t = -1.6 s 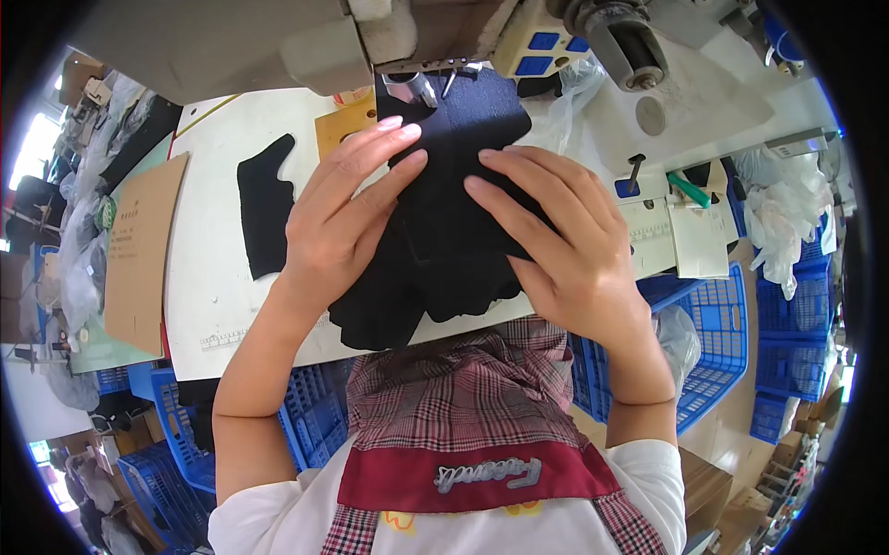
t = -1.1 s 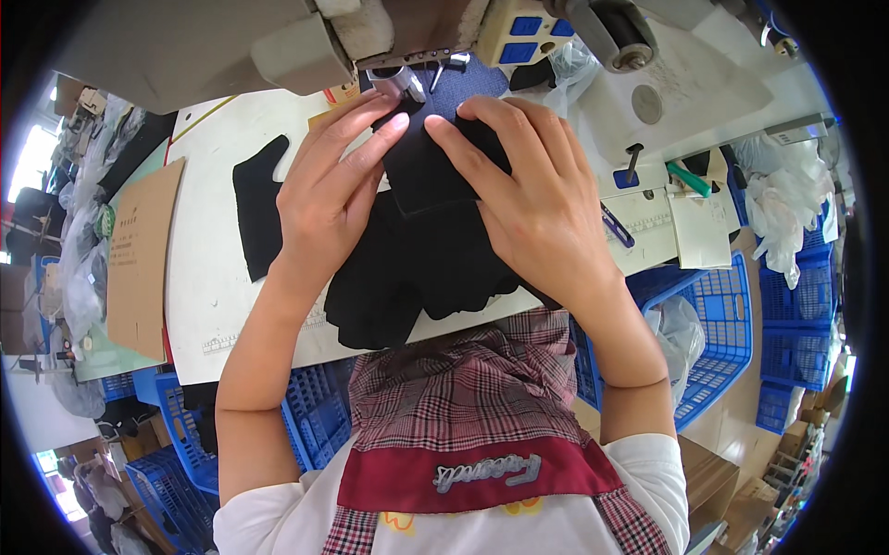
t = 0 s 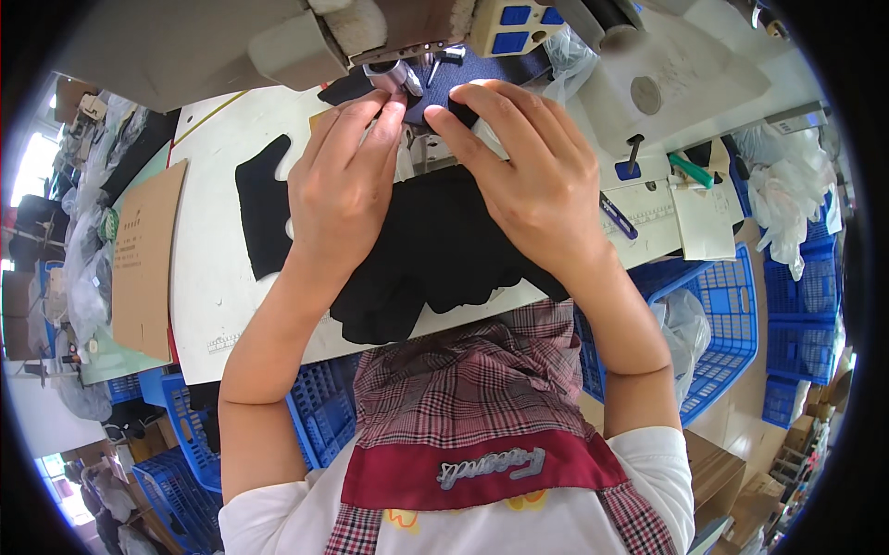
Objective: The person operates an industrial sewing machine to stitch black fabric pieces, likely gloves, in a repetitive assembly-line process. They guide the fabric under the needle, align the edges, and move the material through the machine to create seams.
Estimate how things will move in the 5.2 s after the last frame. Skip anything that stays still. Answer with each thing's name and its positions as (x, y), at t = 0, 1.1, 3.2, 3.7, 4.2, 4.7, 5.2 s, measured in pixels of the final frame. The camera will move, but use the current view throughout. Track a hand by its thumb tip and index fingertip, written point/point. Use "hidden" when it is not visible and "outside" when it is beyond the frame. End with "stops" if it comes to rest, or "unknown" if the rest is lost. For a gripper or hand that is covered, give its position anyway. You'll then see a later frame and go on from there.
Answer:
black scalloped fabric piece: (451, 72) (443, 78) (259, 204) stops
black scalloped fabric piece: (442, 229) (442, 229) (442, 229) (442, 229) (442, 229) (477, 220) (455, 240)
left hand: (391, 126)/(399, 102) (379, 113)/(382, 95) unknown
right hand: (479, 151)/(442, 112) (452, 112)/(458, 90) unknown

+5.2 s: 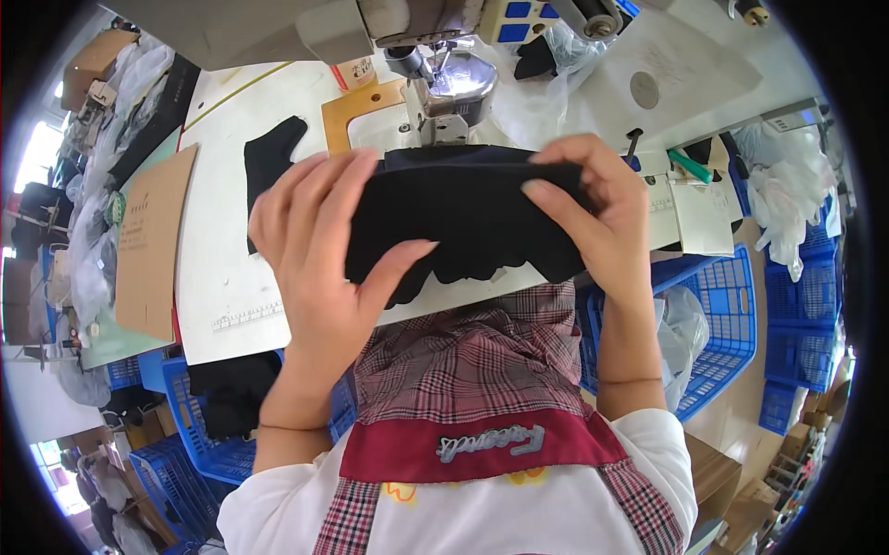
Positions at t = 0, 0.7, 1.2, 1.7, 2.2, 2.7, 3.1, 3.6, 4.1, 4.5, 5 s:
black scalloped fabric piece: (458, 215) (438, 210) (424, 185) (419, 176) (413, 170) (396, 176) (397, 174) (417, 164) (451, 162) (453, 149) (442, 110)
left hand: (420, 237)/(370, 157) (418, 148)/(420, 152) (412, 97)/(418, 120) (410, 92)/(412, 104) (408, 92)/(409, 105) (404, 105)/(402, 110) (390, 116)/(392, 121) (400, 103)/(406, 111) (389, 106)/(396, 104) (372, 169)/(411, 128) (376, 149)/(417, 104)
right hand: (524, 187)/(531, 163) (535, 191)/(486, 132) (498, 148)/(451, 96) (477, 144)/(461, 95) (488, 149)/(447, 90) (471, 151)/(456, 102) (468, 145)/(451, 98) (473, 149)/(453, 101) (485, 154)/(454, 117) (491, 162)/(462, 114) (493, 173)/(448, 123)

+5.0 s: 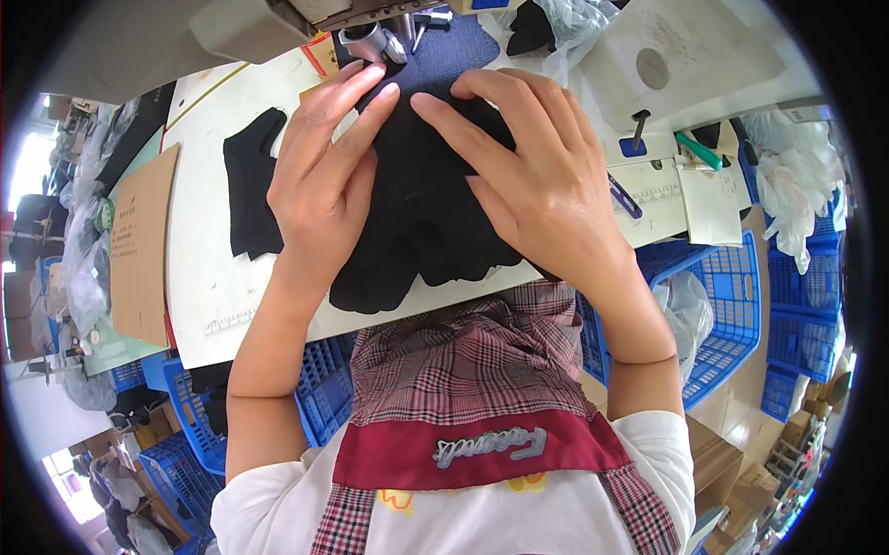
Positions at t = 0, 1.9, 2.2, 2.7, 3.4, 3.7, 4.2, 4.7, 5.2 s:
black scalloped fabric piece: (428, 94) (423, 53) (427, 51) (426, 55) (205, 167) (248, 184) stops
black scalloped fabric piece: (438, 222) (438, 222) (438, 222) (438, 222) (438, 222) (447, 197) (480, 205) (411, 181) (392, 163)
left hand: (355, 141)/(396, 89) (377, 88)/(376, 65) (364, 83)/(366, 63) (330, 106)/(356, 121) (198, 138)/(198, 132) (224, 168)/(207, 159) (466, 187)/(457, 153) (398, 85)/(404, 107) (390, 77)/(399, 92)
right hand: (487, 162)/(432, 110) (450, 83)/(435, 51) (450, 73)/(465, 72) (451, 75)/(466, 72) (528, 173)/(559, 120) (526, 174)/(572, 133) (553, 155)/(537, 108) (484, 141)/(452, 88) (467, 132)/(443, 79)

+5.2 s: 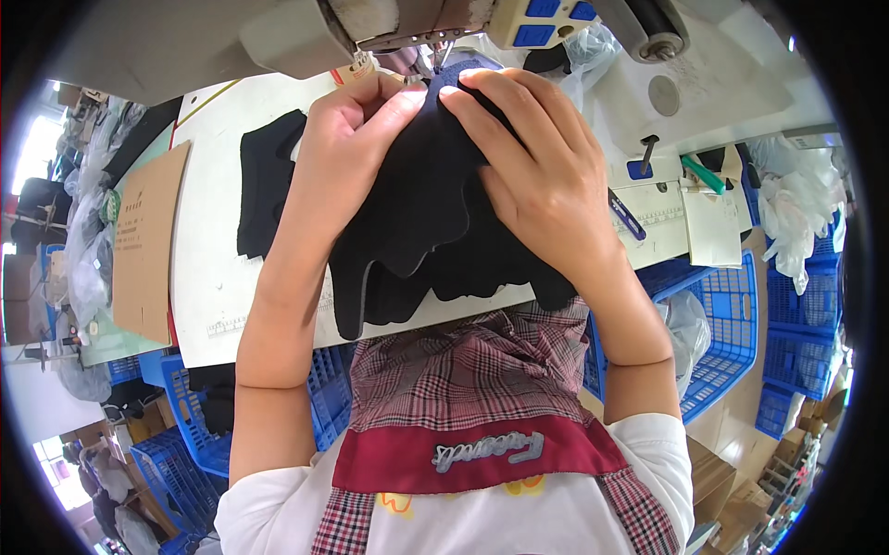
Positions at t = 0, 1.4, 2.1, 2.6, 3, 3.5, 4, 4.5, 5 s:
black scalloped fabric piece: (414, 180) (411, 177) (439, 187) (458, 173) (458, 144) (437, 103) (449, 77) (454, 68) (447, 68)
left hand: (414, 93)/(420, 108) (403, 106)/(410, 111) (414, 98)/(421, 99) (372, 181)/(413, 139) (380, 163)/(421, 117) (372, 125)/(413, 86) (389, 116)/(408, 82) (408, 105)/(403, 81) (404, 99)/(396, 83)
right hand: (486, 152)/(467, 99) (485, 153)/(459, 100) (488, 176)/(459, 128) (494, 163)/(463, 116) (529, 207)/(495, 156) (502, 157)/(452, 108) (473, 146)/(445, 104) (483, 131)/(449, 102) (474, 110)/(474, 75)

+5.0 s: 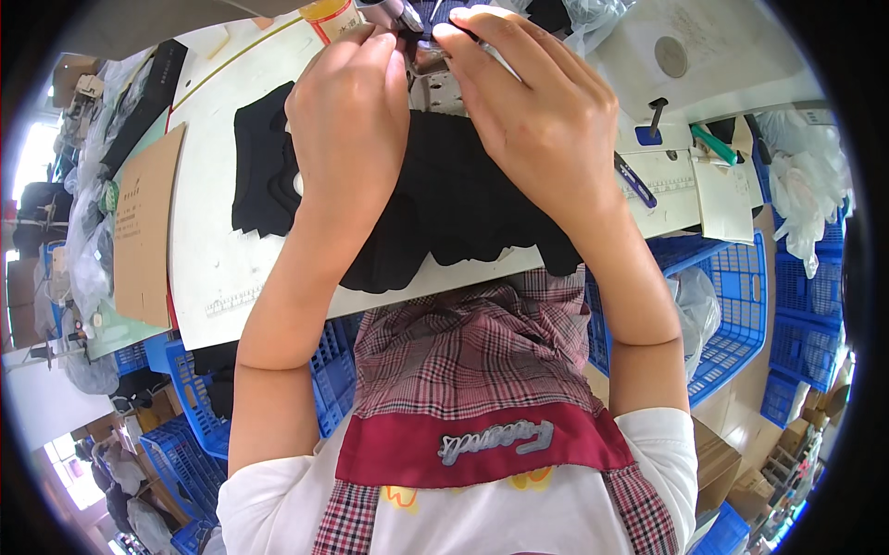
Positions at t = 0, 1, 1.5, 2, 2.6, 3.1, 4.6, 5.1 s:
black scalloped fabric piece: (438, 21) (435, 23) (240, 106) (276, 172) stops
black scalloped fabric piece: (449, 180) (449, 180) (460, 169) (458, 160) (402, 158) (412, 148) (393, 143) (393, 143)
left hand: (395, 57)/(386, 42) (349, 50)/(379, 74) (212, 104)/(212, 98) (262, 137)/(253, 125) (383, 104)/(367, 96) (408, 66)/(417, 83) (249, 266)/(231, 270) (269, 240)/(246, 241)
right hand: (468, 62)/(465, 25) (467, 61)/(471, 27) (538, 166)/(559, 118) (542, 168)/(560, 134) (509, 158)/(517, 46) (510, 116)/(481, 63) (423, 323)/(402, 331) (399, 283)/(386, 285)

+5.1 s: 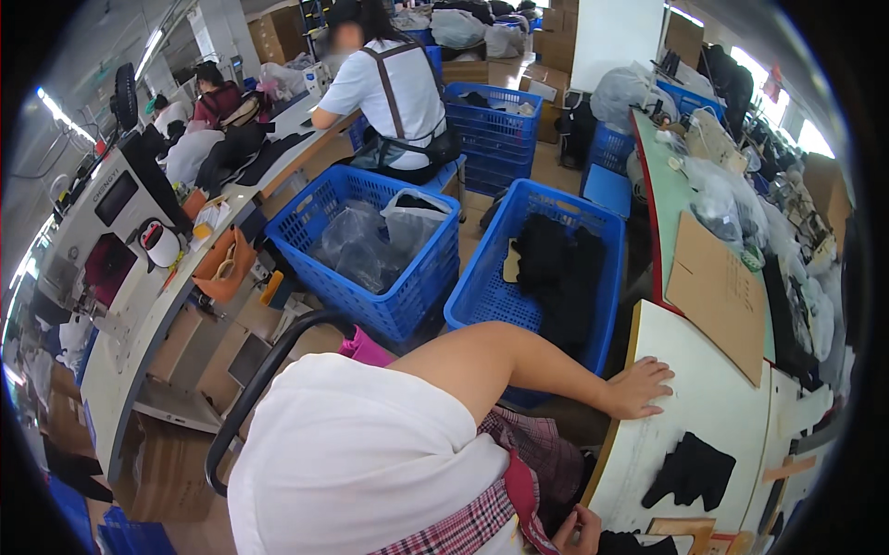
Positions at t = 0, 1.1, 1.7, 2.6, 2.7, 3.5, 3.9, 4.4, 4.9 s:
left hand: (655, 415)/(667, 395) (651, 422)/(664, 401) (649, 423)/(663, 403) (650, 422)/(664, 402) (650, 422)/(664, 402) (649, 420)/(664, 403) (633, 400)/(658, 389) (659, 366)/(670, 354) (713, 484)/(727, 468)
right hand: (573, 512)/(580, 504) (542, 518)/(561, 501) (540, 517)/(562, 502) (551, 516)/(553, 511) (552, 516)/(553, 510) (561, 512)/(563, 504) (548, 502)/(554, 495) (555, 463)/(555, 465) outside

